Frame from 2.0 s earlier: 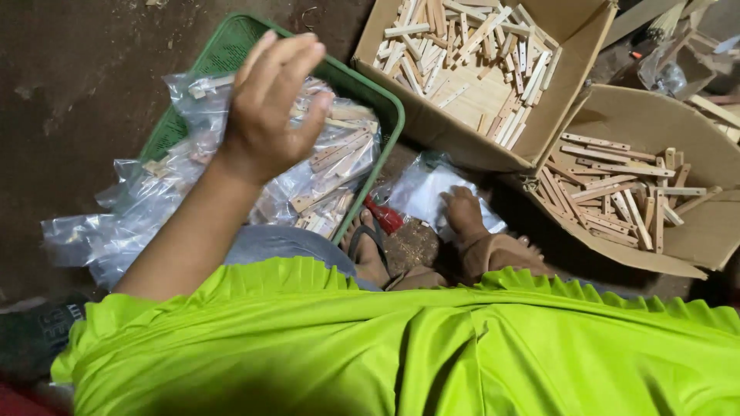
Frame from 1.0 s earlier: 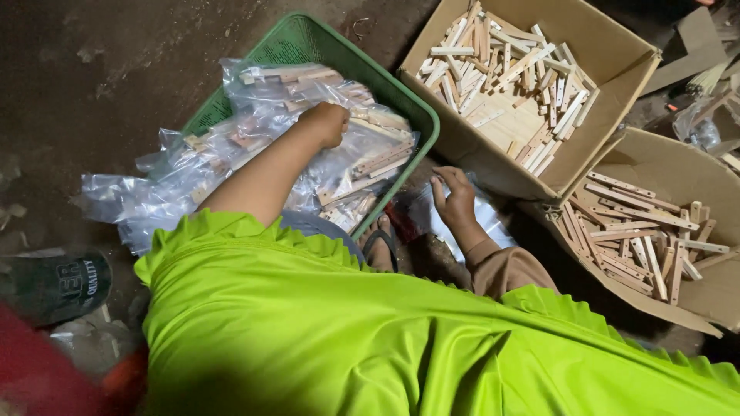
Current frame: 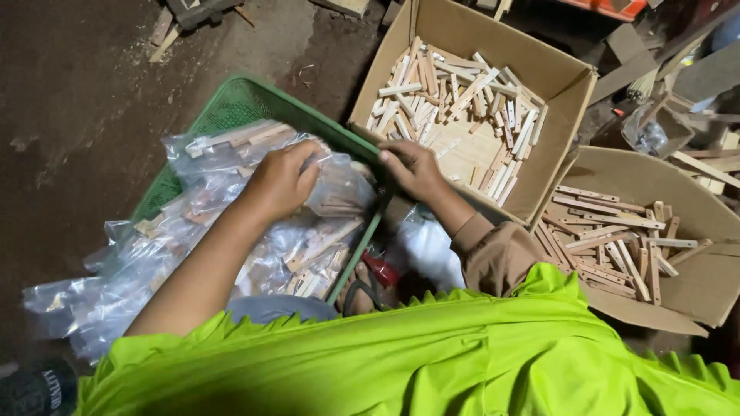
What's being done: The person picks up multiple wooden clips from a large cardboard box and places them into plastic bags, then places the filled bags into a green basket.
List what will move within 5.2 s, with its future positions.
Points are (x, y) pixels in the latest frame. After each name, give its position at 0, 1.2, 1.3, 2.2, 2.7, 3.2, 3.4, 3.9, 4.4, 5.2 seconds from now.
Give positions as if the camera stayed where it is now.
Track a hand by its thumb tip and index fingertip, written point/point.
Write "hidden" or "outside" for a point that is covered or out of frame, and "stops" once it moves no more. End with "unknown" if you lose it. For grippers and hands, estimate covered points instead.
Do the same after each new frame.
clear plastic bag with wooden clips: (333, 185) (281, 133) (289, 131) (277, 142) (279, 143) (275, 149) (268, 154) (277, 161) (283, 155) (284, 150)
pile of pale wooden clips: (465, 104) (455, 85) (457, 91) (454, 101) (473, 97) (487, 122) (487, 120) (479, 123) (483, 125) (497, 104)
left hand: (313, 170)/(320, 159) (253, 124)/(250, 125) (257, 128)/(254, 121) (246, 150)/(243, 138) (246, 151)/(240, 138) (238, 147)/(235, 149) (236, 154)/(228, 152) (242, 166)/(234, 155) (258, 152)/(254, 149) (260, 150)/(253, 145)
right hand: (381, 154)/(376, 146) (367, 144)/(364, 136) (372, 151)/(366, 135) (392, 67)/(409, 66) (453, 152)/(438, 160) (426, 62)/(428, 62) (426, 69)/(428, 65) (443, 71)/(442, 68) (426, 71)/(426, 74) (380, 140)/(371, 113)

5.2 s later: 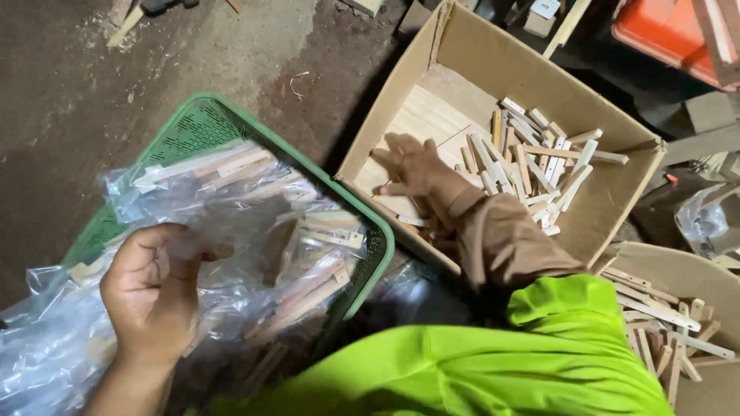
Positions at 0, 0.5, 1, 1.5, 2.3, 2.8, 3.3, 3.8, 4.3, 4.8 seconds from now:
clear plastic bag with wooden clips: (237, 240) (292, 228) (362, 159) (350, 150) (346, 160) stops
clear plastic bag: hidden hidden hidden hidden hidden (423, 310) (444, 306) (464, 273) (405, 221) (489, 286)
pile of pale wooden clips: (526, 168) (527, 173) (525, 169) (531, 165) (528, 211) stops
left hand: (201, 246)/(192, 238) (266, 208)/(283, 199) (326, 145)/(327, 146) (321, 133)/(310, 144) (343, 209)/(310, 131) outside (467, 356)/(469, 310) (464, 313)/(467, 301) (362, 268)/(367, 259) (486, 331)/(460, 329)
right hand: (376, 193)/(369, 151) (470, 258)/(464, 238) (490, 253)/(483, 244) (434, 188)/(438, 181) (461, 345)/(454, 342) (460, 325)/(453, 319) (469, 339)/(470, 327) (519, 334)/(510, 302) (480, 334)/(482, 317) (520, 325)/(510, 332)

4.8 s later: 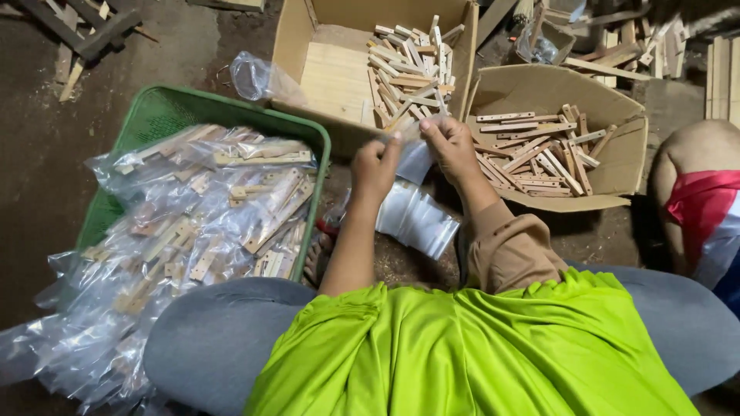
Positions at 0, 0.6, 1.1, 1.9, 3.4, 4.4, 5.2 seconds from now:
clear plastic bag: (416, 148) (404, 147) (442, 165) (396, 183) (389, 167) (382, 173) (385, 174)
bunch of brown wooden clips: hidden hidden hidden hidden (515, 93) (393, 168) hidden
left hand: (401, 137)/(393, 159) (392, 154)/(383, 111) (413, 177)/(424, 147) (397, 160)/(398, 166) (385, 133)/(385, 133) (384, 142)/(387, 146) (377, 154)/(376, 148)
right hand: (418, 120)/(419, 134) (421, 152)/(407, 132) (457, 157)/(454, 150) (425, 159)/(424, 161) (511, 89)/(566, 57) (383, 174)/(391, 175) (424, 107)/(431, 106)

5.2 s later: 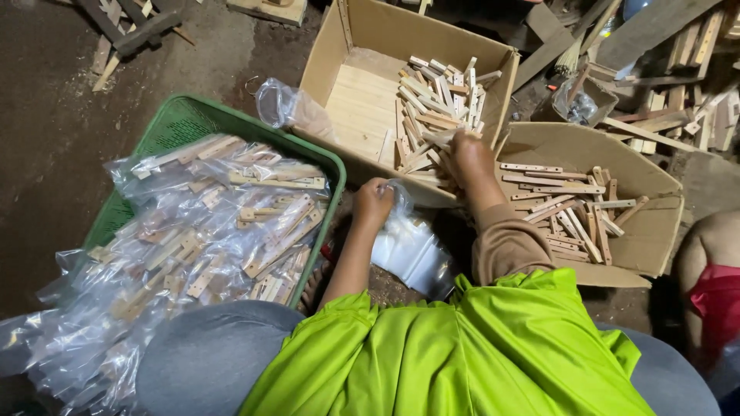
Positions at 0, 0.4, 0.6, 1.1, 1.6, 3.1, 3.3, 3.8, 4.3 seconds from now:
clear plastic bag: (397, 206) (399, 204) (399, 206) (396, 217) (397, 217) (492, 196) (480, 208) (383, 110) (302, 110)
bunch of brown wooden clips: hidden hidden hidden hidden hidden (455, 212) (447, 220) (388, 133) (319, 125)
bunch of pale wooden clips: (445, 141) (447, 138) (442, 138) (411, 193) (415, 200) (463, 219) (456, 225) (391, 132) (325, 123)
left hand: (390, 192)/(389, 185) (392, 196)/(389, 190) (385, 186)/(389, 186) (381, 180)/(385, 187) (378, 181)/(383, 184) (455, 252)/(458, 240) (451, 263)/(448, 244) (369, 105)/(379, 95) (264, 124)/(261, 121)
right hand: (445, 150)/(453, 148) (440, 159)/(456, 152) (450, 157)/(448, 143) (434, 195)/(430, 192) (438, 206)/(431, 200) (528, 193)/(532, 200) (520, 186)/(527, 183) (459, 197)/(455, 192) (441, 243)/(443, 228)

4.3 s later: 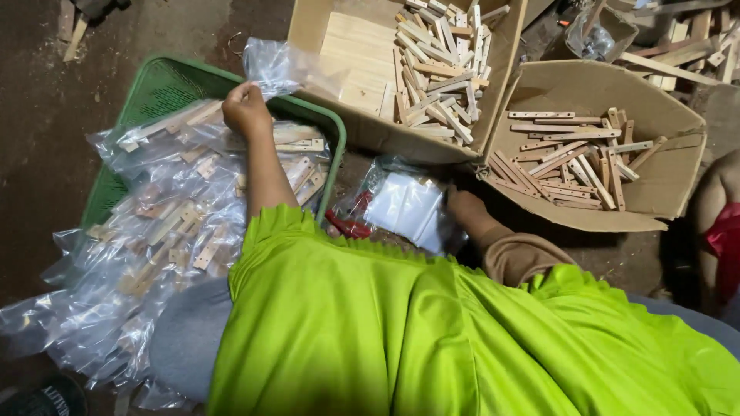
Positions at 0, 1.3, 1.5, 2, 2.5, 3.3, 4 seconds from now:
clear plastic bag: (295, 67) (287, 56) (287, 56) (291, 50) stops
clear plastic bag: (416, 210) (419, 166) (400, 157) (441, 174) (434, 176) (444, 154) (430, 158)
left hand: (255, 85)/(251, 82) (367, 135)/(369, 130) (324, 111)/(323, 110) (270, 87)/(266, 84) (260, 74)/(250, 72) (334, 78)/(349, 109) (426, 146)/(432, 131)
right hand: (452, 203)/(453, 188) (472, 169)/(454, 151) (444, 182)/(444, 174) (452, 175)/(452, 171) (447, 172)/(448, 168) (464, 130)/(456, 117) (451, 211)/(444, 182)

